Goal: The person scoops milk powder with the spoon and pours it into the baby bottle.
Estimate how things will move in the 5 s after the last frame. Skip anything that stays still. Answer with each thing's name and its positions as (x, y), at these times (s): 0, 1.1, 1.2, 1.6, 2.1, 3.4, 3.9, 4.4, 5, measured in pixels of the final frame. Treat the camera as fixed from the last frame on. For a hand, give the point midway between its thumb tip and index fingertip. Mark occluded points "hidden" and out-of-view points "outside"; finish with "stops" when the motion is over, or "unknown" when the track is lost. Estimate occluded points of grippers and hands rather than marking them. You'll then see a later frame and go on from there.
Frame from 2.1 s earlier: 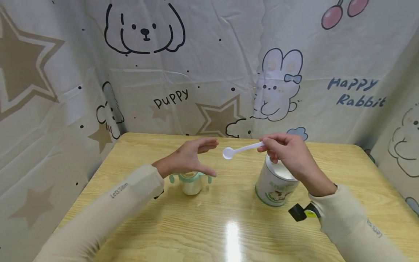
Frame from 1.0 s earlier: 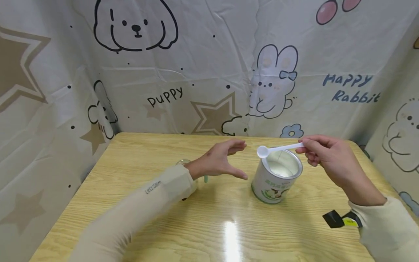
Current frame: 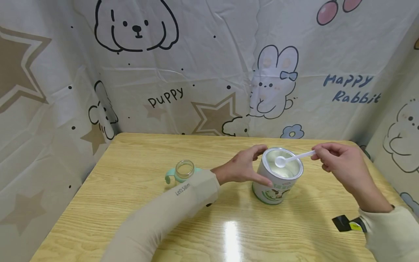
white plastic measuring spoon: (295, 157) (289, 171) (289, 169) (287, 165) (293, 161) (294, 148) (283, 141) (268, 138) (248, 144)
left hand: (269, 164) (276, 164) (275, 163) (276, 164) (276, 164) (256, 157) (241, 151) (230, 150) (208, 153)
right hand: (310, 149) (288, 172) (287, 169) (290, 155) (304, 149) (305, 138) (293, 133) (281, 129) (260, 134)

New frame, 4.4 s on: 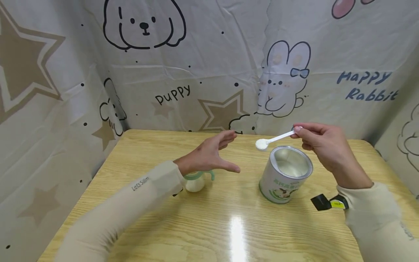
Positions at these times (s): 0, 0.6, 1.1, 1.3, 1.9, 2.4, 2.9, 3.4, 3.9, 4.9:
white plastic measuring spoon: (277, 138) (256, 144) (244, 145) (241, 145) (225, 149) (214, 154) (207, 157) (204, 163) (205, 162) (220, 154)
left hand: (237, 149) (215, 152) (203, 158) (200, 161) (195, 167) (195, 170) (195, 171) (195, 171) (195, 171) (202, 158)
right hand: (290, 129) (268, 134) (257, 135) (253, 135) (238, 141) (226, 146) (219, 151) (216, 160) (217, 159) (233, 146)

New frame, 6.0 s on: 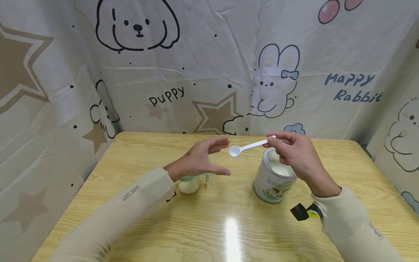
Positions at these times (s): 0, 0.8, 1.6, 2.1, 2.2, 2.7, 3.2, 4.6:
white plastic measuring spoon: (251, 146) (279, 147) (294, 155) (291, 160) (289, 160) (276, 158) (277, 160) (295, 155)
left hand: (229, 155) (252, 156) (272, 162) (275, 162) (276, 162) (276, 163) (276, 163) (273, 161)
right hand: (265, 138) (292, 140) (305, 146) (291, 153) (289, 154) (273, 153) (277, 153) (305, 146)

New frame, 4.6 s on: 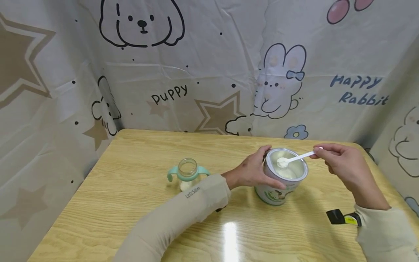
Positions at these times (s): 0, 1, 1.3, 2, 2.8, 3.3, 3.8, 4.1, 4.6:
white plastic measuring spoon: (299, 157) (288, 144) (278, 141) (255, 142) (232, 145) (217, 148) (207, 152) (203, 155) (198, 162)
left hand: (276, 163) (254, 152) (245, 150) (224, 150) (199, 159) (193, 168) stops
right hand: (310, 148) (301, 137) (291, 135) (267, 134) (245, 137) (230, 141) (220, 145) (214, 149) (209, 159)

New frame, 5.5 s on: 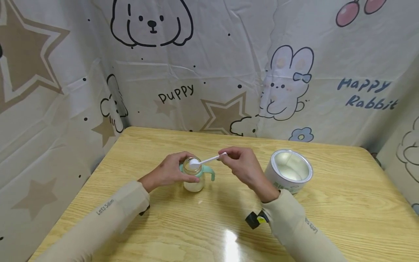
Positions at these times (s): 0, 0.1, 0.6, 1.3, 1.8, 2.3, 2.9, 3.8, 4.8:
white plastic measuring spoon: (208, 160) (208, 159) (217, 152) (237, 148) (251, 147) (264, 148) (281, 149) (297, 151) (311, 153)
left hand: (199, 169) (199, 168) (201, 159) (216, 155) (224, 153) (233, 152) (244, 154) (258, 160) (270, 164)
right hand: (219, 155) (220, 154) (229, 146) (249, 141) (264, 139) (278, 140) (295, 142) (311, 145) (324, 148)

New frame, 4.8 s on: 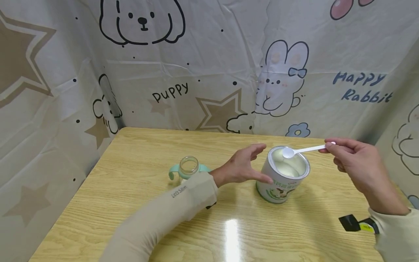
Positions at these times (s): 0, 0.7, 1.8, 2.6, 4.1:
white plastic measuring spoon: (308, 149) (296, 158) (283, 167) (297, 159) (300, 152)
left hand: (267, 162) (278, 166) (280, 166) (279, 166) (264, 156)
right hand: (320, 143) (307, 150) (283, 158) (309, 149) (311, 143)

